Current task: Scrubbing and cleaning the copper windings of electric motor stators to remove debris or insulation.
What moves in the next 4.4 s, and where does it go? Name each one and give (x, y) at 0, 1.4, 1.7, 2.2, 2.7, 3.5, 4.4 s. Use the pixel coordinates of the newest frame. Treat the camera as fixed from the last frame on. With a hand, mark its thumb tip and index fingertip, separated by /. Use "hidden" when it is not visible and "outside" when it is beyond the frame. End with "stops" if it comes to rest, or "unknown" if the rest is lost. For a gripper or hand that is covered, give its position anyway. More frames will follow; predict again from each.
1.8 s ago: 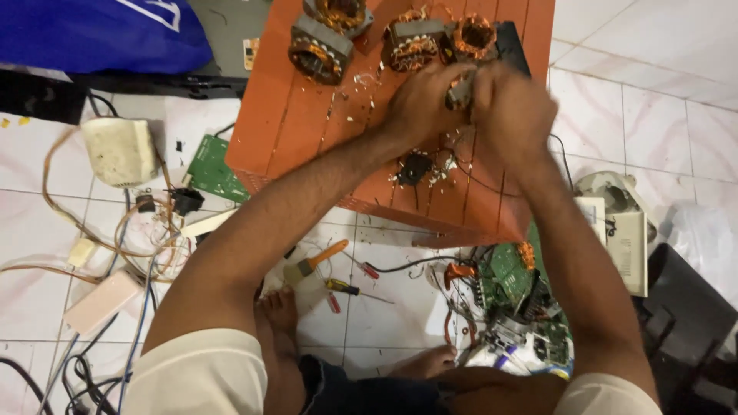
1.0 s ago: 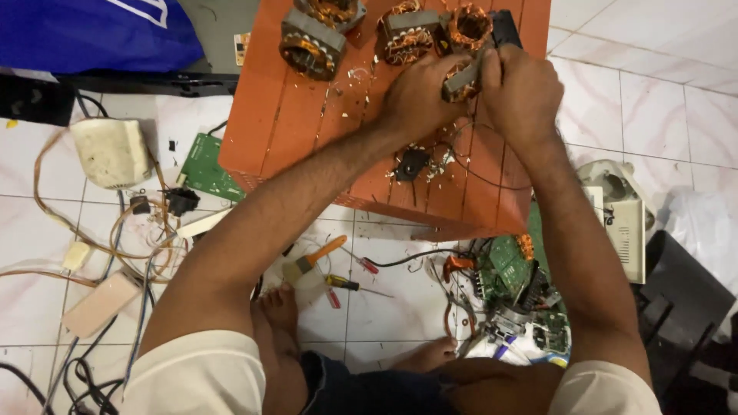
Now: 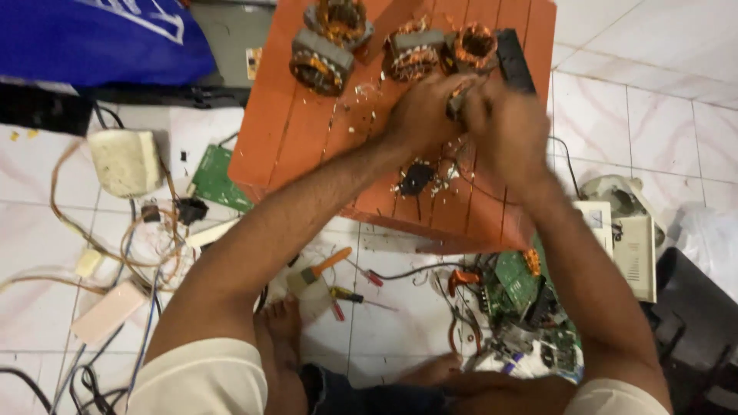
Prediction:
right hand: (475, 96)/(483, 103) (496, 67)/(502, 90) (496, 66)/(501, 86) (469, 92)/(475, 105) (494, 73)/(500, 91) (498, 71)/(508, 87) (497, 70)/(509, 89)

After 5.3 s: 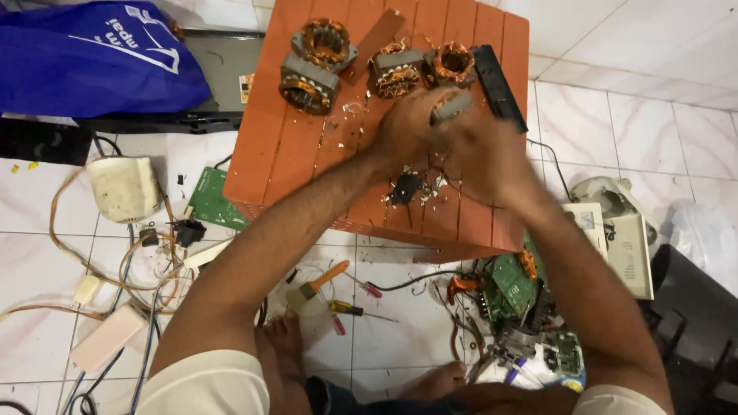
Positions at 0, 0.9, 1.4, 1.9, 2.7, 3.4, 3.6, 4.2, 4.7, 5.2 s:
gray motor stator with copper windings: (451, 111) (443, 113) (445, 115) (435, 126) (442, 125) (435, 121) stops
small green abrasive pad: hidden hidden (489, 105) (465, 99) (454, 110) hidden hidden hidden hidden hidden
left hand: (457, 127)/(462, 89) (454, 118)/(457, 91) (431, 135)/(445, 93) (436, 162)/(450, 97) (442, 158)/(460, 109) (445, 148)/(456, 105) (444, 147)/(452, 97) (443, 149)/(453, 99) (443, 150)/(452, 103) (437, 151)/(456, 106)
right hand: (443, 128)/(456, 153) (511, 88)/(505, 92) (499, 96)/(493, 108) (472, 109)/(476, 123) (460, 112)/(470, 130) (454, 110)/(461, 108) (457, 105)/(463, 103) (456, 103)/(468, 110) (447, 126)/(454, 130) (445, 128)/(451, 132)

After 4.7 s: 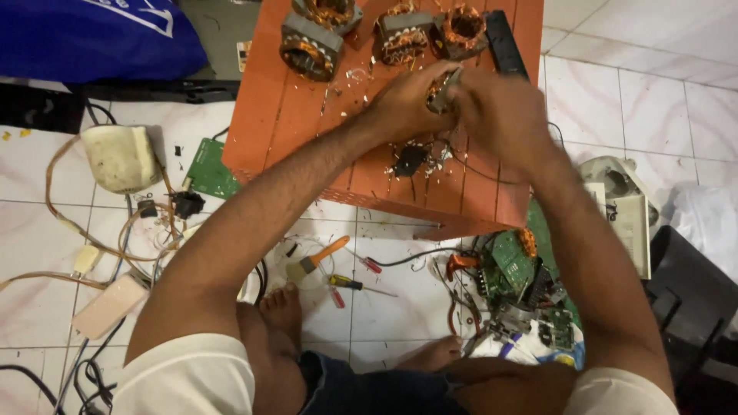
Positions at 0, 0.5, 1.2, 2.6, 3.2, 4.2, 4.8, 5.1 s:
right hand: (458, 96)/(467, 100) (456, 99)/(463, 103) (460, 94)/(462, 95) (460, 77)/(471, 74) (453, 91)/(454, 93) (458, 77)/(472, 85) (462, 70)/(477, 76) (467, 69)/(477, 70)

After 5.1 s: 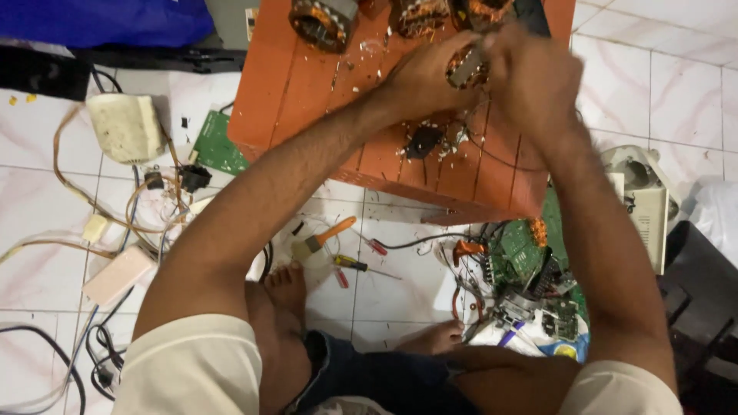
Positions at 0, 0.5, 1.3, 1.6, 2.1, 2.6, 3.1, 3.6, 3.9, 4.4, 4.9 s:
left hand: (475, 99)/(486, 43) (466, 99)/(489, 57) (467, 99)/(486, 48) (466, 104)/(482, 47) (475, 95)/(483, 48) (472, 96)/(487, 46) (465, 100)/(485, 54) (472, 102)/(486, 48) (475, 99)/(485, 52) (465, 102)/(483, 48) (492, 97)/(496, 44)
right hand: (493, 45)/(504, 46) (467, 65)/(476, 77) (481, 64)/(489, 71) (477, 70)/(484, 71) (487, 39)/(498, 42) (474, 62)/(482, 69) (467, 76)/(477, 95) (489, 46)/(503, 58) (488, 47)/(499, 48) (473, 68)/(483, 94) (528, 43)/(533, 80)

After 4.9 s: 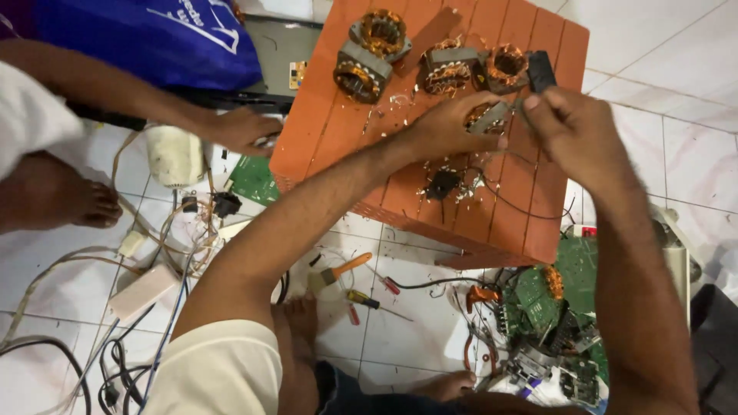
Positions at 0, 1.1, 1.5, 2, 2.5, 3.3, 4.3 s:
gray motor stator with copper windings: (488, 119) (491, 120) (479, 110) (465, 124) (462, 123) (453, 117) (464, 114)
left hand: (503, 147)/(506, 105) (489, 162)/(507, 99) (486, 129)/(497, 97) (485, 101)/(487, 109) (481, 93)/(491, 103) (462, 86)/(481, 88) (466, 83)/(472, 101)
right hand: (533, 105)/(539, 135) (537, 94)/(539, 111) (522, 75)/(526, 93) unknown

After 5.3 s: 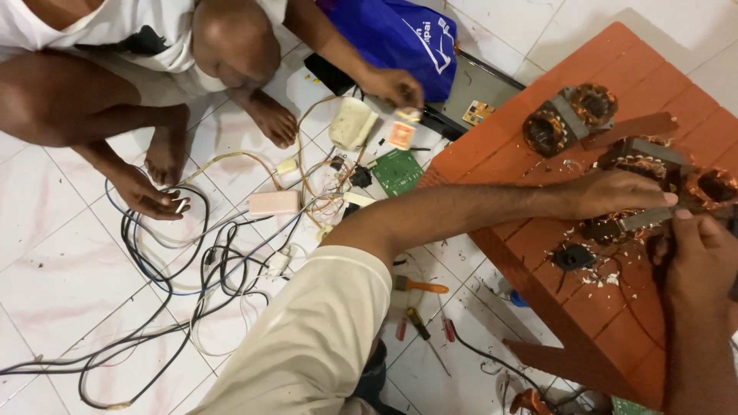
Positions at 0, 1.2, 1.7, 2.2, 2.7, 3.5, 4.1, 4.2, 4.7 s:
gray motor stator with copper windings: (637, 220) (637, 227) (635, 225) (629, 229) (631, 225) (617, 226) (622, 226) (614, 230) (612, 231)
small green abrasive pad: hidden hidden (687, 216) (668, 219) (651, 222) hidden hidden hidden hidden
left hand: (663, 200)/(633, 212) (663, 197)/(655, 217) (658, 201)/(657, 216) (657, 190)/(657, 208) (657, 196)/(683, 209) (649, 174)/(671, 220) (657, 178)/(676, 223) (655, 181)/(674, 223) (658, 184)/(671, 235)
right hand: (685, 214)/(679, 237) (681, 220)/(673, 248) (686, 225)/(685, 241) (682, 220)/(672, 238) (654, 230)/(652, 243) (653, 226)/(658, 228) (655, 224)/(659, 216) (653, 230)/(659, 232) (642, 234)/(639, 246)

